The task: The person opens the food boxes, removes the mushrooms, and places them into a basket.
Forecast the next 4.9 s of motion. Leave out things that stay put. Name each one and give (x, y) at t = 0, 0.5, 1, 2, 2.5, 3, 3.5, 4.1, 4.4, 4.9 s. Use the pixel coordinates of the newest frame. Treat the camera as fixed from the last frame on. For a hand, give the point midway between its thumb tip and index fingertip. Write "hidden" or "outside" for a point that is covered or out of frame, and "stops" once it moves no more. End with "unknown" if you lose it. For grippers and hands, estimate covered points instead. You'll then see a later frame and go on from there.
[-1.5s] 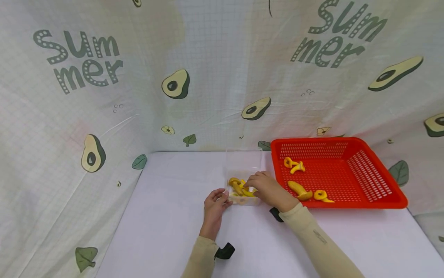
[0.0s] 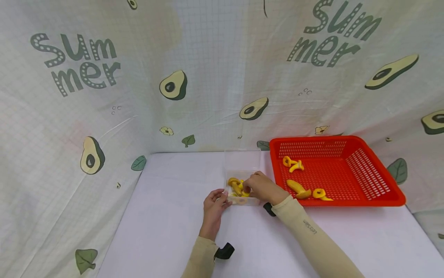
small yellow chanterelle mushroom: (246, 194) (246, 194) (246, 193) (254, 182) (275, 178) (293, 176) (304, 176) (303, 171) stops
right hand: (249, 198) (248, 198) (249, 198) (252, 186) (274, 181) (295, 179) (308, 180) (310, 180) (297, 183) (264, 187)

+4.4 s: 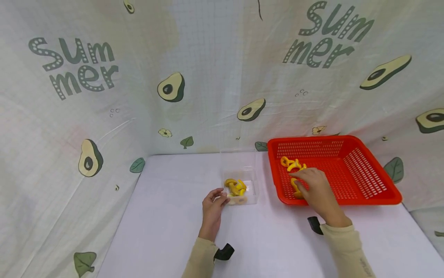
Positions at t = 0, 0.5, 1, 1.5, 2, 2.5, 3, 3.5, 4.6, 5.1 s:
right hand: (295, 182) (262, 188) (244, 189) (238, 186) (236, 186) (234, 188) (234, 190) (234, 189) (235, 196) (232, 192)

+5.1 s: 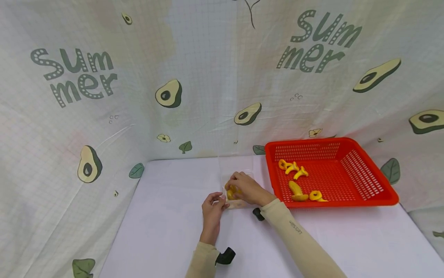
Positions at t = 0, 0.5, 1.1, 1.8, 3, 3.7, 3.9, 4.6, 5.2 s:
brown thick-stemmed mushroom: (231, 191) (233, 188) (238, 184) (272, 179) (304, 178) (312, 177) (308, 178) (300, 178) (300, 178)
right hand: (231, 195) (232, 192) (239, 186) (272, 180) (310, 181) (318, 181) (317, 182) (282, 189) (252, 195)

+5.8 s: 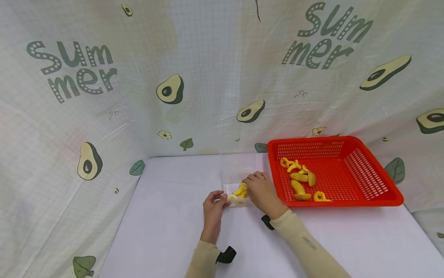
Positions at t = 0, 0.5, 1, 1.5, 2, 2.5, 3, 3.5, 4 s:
yellow chanterelle mushroom: (241, 189) (240, 190) (240, 190) (240, 185) (245, 181) (263, 180) (281, 178) (297, 178) (289, 192)
right hand: (246, 190) (245, 190) (245, 190) (244, 183) (251, 181) (269, 182) (289, 182) (307, 181) (300, 184)

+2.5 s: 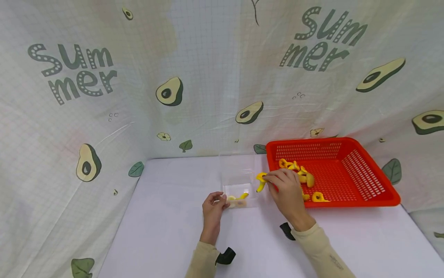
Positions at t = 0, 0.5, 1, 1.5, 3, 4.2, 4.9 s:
yellow chanterelle mushroom: (262, 181) (280, 179) (295, 179) (287, 194) stops
right hand: (267, 183) (288, 182) (305, 181) (298, 184) (246, 198) (240, 201) (241, 196)

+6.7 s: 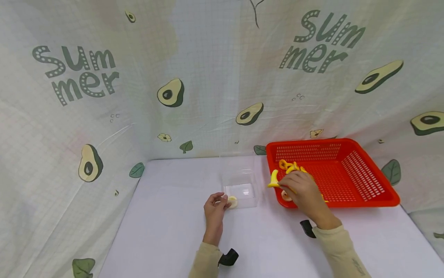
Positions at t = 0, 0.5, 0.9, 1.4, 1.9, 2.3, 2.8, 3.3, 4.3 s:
yellow chanterelle mushroom: (274, 180) (291, 177) (299, 179) (306, 181) (310, 182) (301, 184) stops
right hand: (283, 190) (300, 188) (308, 189) (315, 192) (319, 191) (313, 191) (284, 191) (248, 195) (234, 196)

